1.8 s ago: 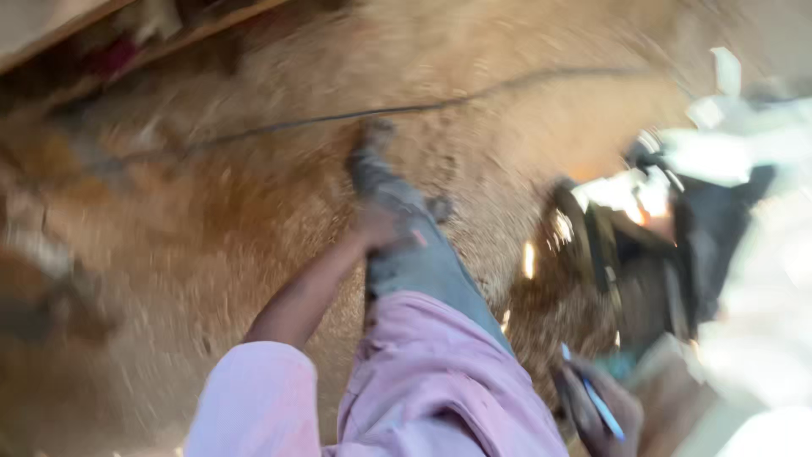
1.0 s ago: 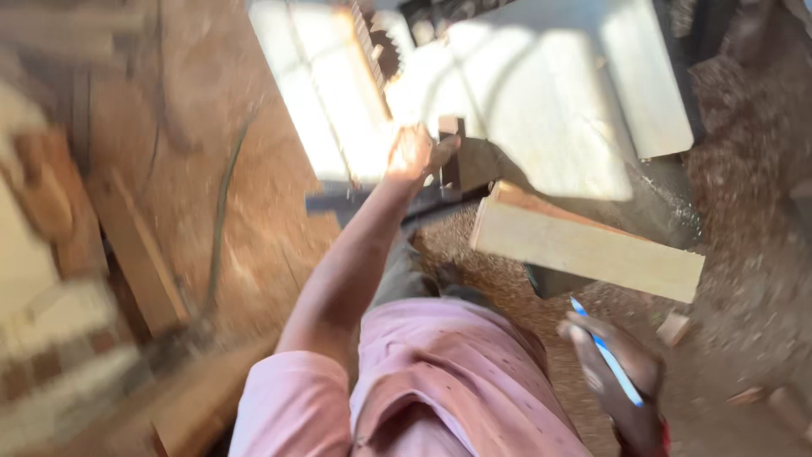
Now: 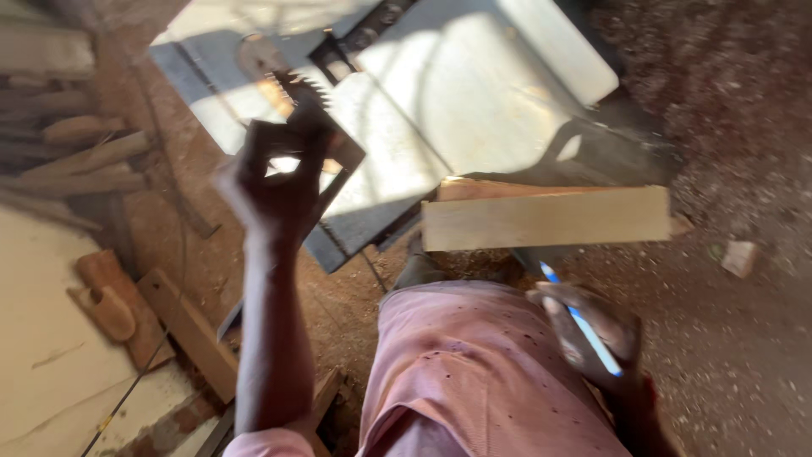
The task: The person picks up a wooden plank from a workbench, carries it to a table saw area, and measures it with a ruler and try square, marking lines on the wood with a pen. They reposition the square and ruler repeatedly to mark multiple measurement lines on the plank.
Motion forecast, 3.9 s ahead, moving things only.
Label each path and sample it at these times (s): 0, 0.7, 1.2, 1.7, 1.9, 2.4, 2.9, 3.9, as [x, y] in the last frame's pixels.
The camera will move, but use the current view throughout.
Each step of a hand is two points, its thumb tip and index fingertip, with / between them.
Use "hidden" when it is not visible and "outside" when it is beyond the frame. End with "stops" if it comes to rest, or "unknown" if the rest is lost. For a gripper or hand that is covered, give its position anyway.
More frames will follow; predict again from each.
blue and white pen: [582, 321] [646, 326] [612, 323] [700, 301] [672, 264] [661, 243] [650, 206] [786, 300]
black try square: [324, 142] [648, 187] [600, 229] [610, 243] [611, 244] [611, 241] [610, 247] [681, 185]
left hand: [330, 134]/[306, 132] [557, 160]/[540, 159] [583, 189]/[597, 163] [599, 221]/[613, 173] [605, 223]/[603, 185] [610, 221]/[593, 193] [607, 221]/[595, 191] [781, 297]/[779, 257]
right hand: [547, 297]/[543, 285] [610, 308]/[660, 287] [583, 314]/[619, 294] [689, 273]/[682, 266] [657, 246]/[656, 239] [645, 228]/[649, 218] [629, 215]/[630, 227] [775, 260]/[742, 251]

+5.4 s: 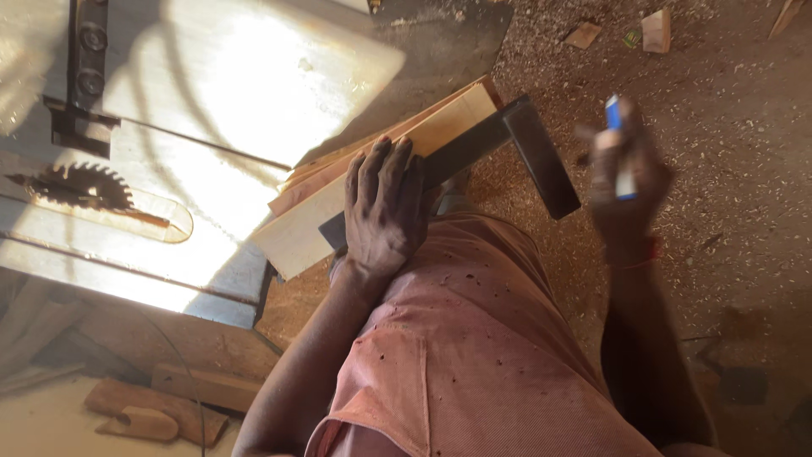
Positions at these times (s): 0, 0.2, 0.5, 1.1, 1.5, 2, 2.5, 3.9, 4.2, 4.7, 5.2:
blue and white pen: [619, 147] [562, 135] [522, 101] [445, 168] [604, 116] [575, 153] [571, 147] [575, 106] [566, 200] [565, 194] [622, 171]
black try square: [476, 141] [472, 144] [459, 153] [506, 118] [475, 140] [461, 109] [457, 111] [455, 109] [467, 158] [478, 147] [476, 134]
left hand: [436, 187]/[416, 155] [435, 186]/[417, 155] [436, 184]/[418, 156] [433, 182]/[421, 154] [439, 181]/[421, 152] [417, 138]/[413, 115] [409, 132]/[410, 118] [414, 129]/[386, 106] [447, 124]/[340, 87] [504, 163]/[407, 76] [502, 153]/[403, 79]
right hand: [598, 132]/[590, 122] [530, 127]/[524, 124] [478, 108]/[486, 118] [438, 145]/[460, 151] [570, 98]/[566, 95] [543, 124]/[541, 118] [548, 114]/[548, 104] [532, 92]/[540, 119] [530, 187]/[520, 193] [533, 180]/[522, 178] [564, 144]/[551, 146]

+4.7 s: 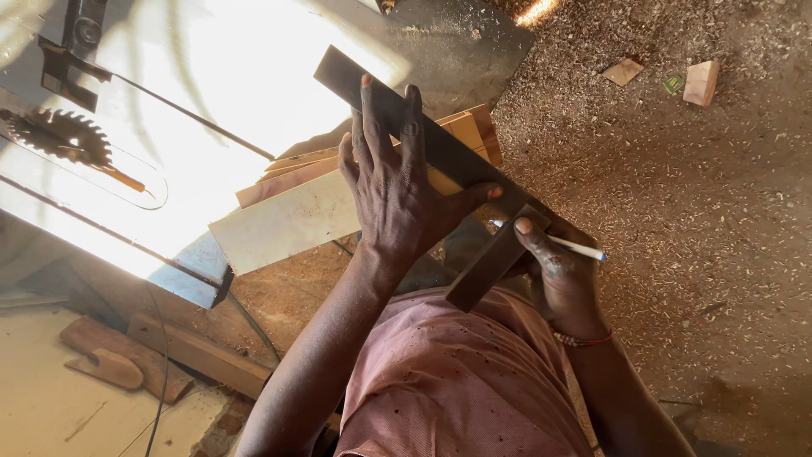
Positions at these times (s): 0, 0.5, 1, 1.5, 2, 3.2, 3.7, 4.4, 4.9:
blue and white pen: [558, 242] [622, 233] [514, 147] [530, 141] [579, 208] [538, 201] [526, 219] [552, 272] [662, 342]
black try square: [476, 175] [474, 163] [460, 157] [464, 155] [476, 156] [467, 162] [493, 155] [535, 144] [675, 217]
pale wooden plank: [345, 198] [345, 198] [345, 198] [345, 198] [345, 198] [345, 198] [345, 198] [345, 198] [374, 160]
left hand: [498, 198]/[410, 88] [499, 188]/[407, 90] [493, 183]/[408, 88] [496, 185]/[405, 87] [509, 182]/[416, 79] [472, 151]/[475, 69] unknown
right hand: [527, 222]/[518, 215] [566, 191]/[554, 189] [483, 139]/[482, 129] [491, 137]/[493, 135] [540, 198]/[543, 180] [512, 169]/[515, 162] [502, 186]/[505, 185] [522, 262]/[552, 243] [606, 301]/[623, 303]

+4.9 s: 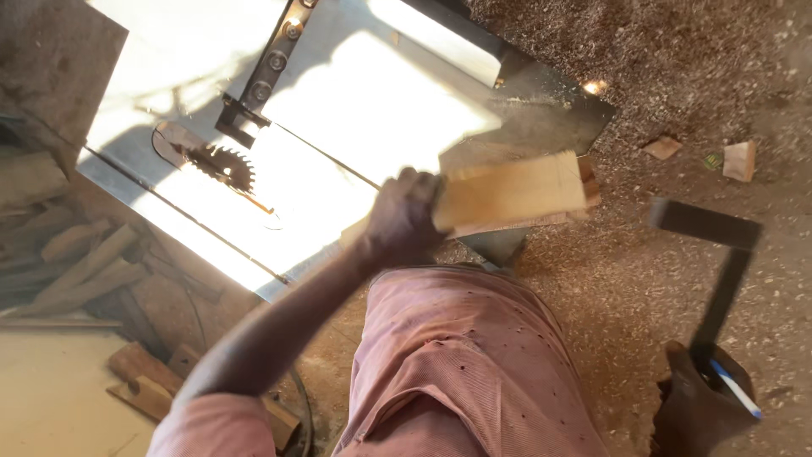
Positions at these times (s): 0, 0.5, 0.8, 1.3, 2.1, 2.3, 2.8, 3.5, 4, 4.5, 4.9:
blue and white pen: [735, 388] [648, 324] [571, 279] [627, 244] [592, 201] [586, 199] [593, 248] [716, 240] [669, 258] [619, 251] [653, 223]
black try square: [733, 269] [622, 214] [534, 191] [543, 213] [545, 215] [545, 215] [546, 216] [552, 150] [604, 192] [545, 206] [547, 210]
pale wooden plank: [469, 203] [365, 136] [372, 111] stops
left hand: [445, 229]/[437, 174] [378, 136]/[369, 88] [514, 155]/[516, 136] [537, 185]/[527, 144] [535, 186]/[529, 153] [536, 185]/[529, 155] [540, 185]/[532, 155] [613, 95]/[579, 108] [587, 228]/[596, 191] [495, 234]/[497, 199] [501, 232]/[501, 200]
right hand: [672, 347]/[690, 350] [603, 298]/[625, 286] [536, 265]/[566, 252] [616, 227]/[610, 219] [577, 190]/[574, 182] [572, 190]/[570, 181] [575, 230]/[578, 224] [678, 237]/[695, 210] [655, 223]/[640, 222] [603, 237]/[590, 242] [640, 220]/[638, 215]

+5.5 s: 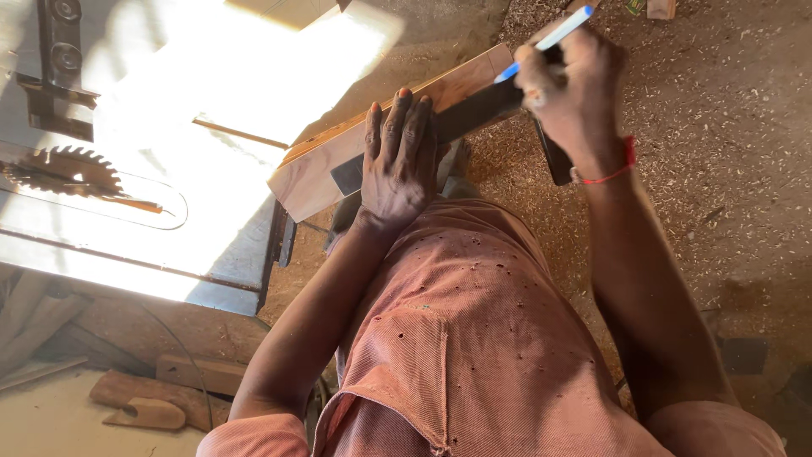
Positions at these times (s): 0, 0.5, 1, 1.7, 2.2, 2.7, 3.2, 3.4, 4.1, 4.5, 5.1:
blue and white pen: [544, 44] [559, 51] [580, 131] [579, 111] [537, 111] [533, 106] [627, 38] [559, 84] [530, 167] [544, 157] [537, 79]
black try square: [469, 113] [477, 111] [475, 93] [475, 75] [479, 76] [478, 74] [474, 70] [463, 71] [477, 102] [487, 97] [483, 85]
left hand: [446, 148]/[430, 112] [440, 148]/[430, 111] [429, 120]/[425, 95] [425, 99]/[428, 82] [426, 97]/[429, 82] [425, 99]/[429, 82] [418, 94]/[420, 77] [418, 88]/[388, 53] [496, 119]/[421, 17] [506, 113]/[423, 18] [521, 104]/[429, 19]
right hand: [519, 43]/[523, 44] [534, 49]/[532, 67] [558, 110]/[552, 107] [557, 90]/[558, 84] [522, 107]/[522, 105] [508, 105]/[510, 105] [587, 34]/[588, 19] [528, 71]/[526, 70] [519, 151]/[505, 154] [531, 144]/[519, 145] [529, 69]/[515, 59]

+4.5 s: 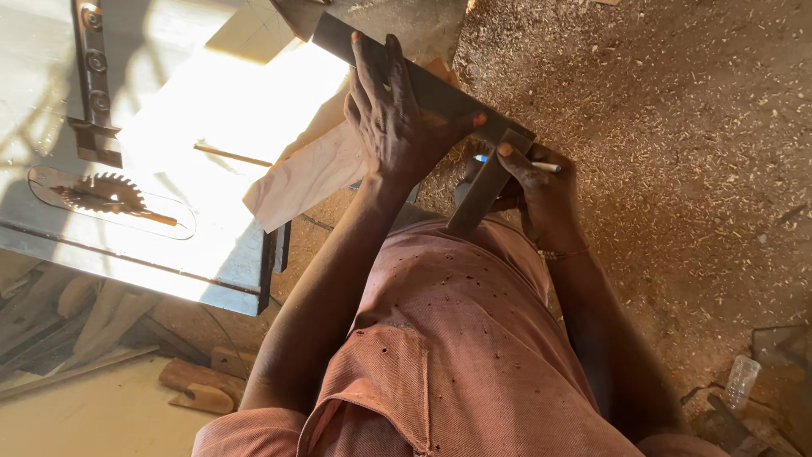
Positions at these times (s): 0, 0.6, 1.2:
blue and white pen: [524, 163] [497, 87] [507, 86]
left hand: [482, 121]/[387, 38] [494, 111]/[392, 38] [498, 116]/[393, 39]
right hand: [508, 150]/[500, 152] [485, 78]/[474, 68] [485, 78]/[477, 78]

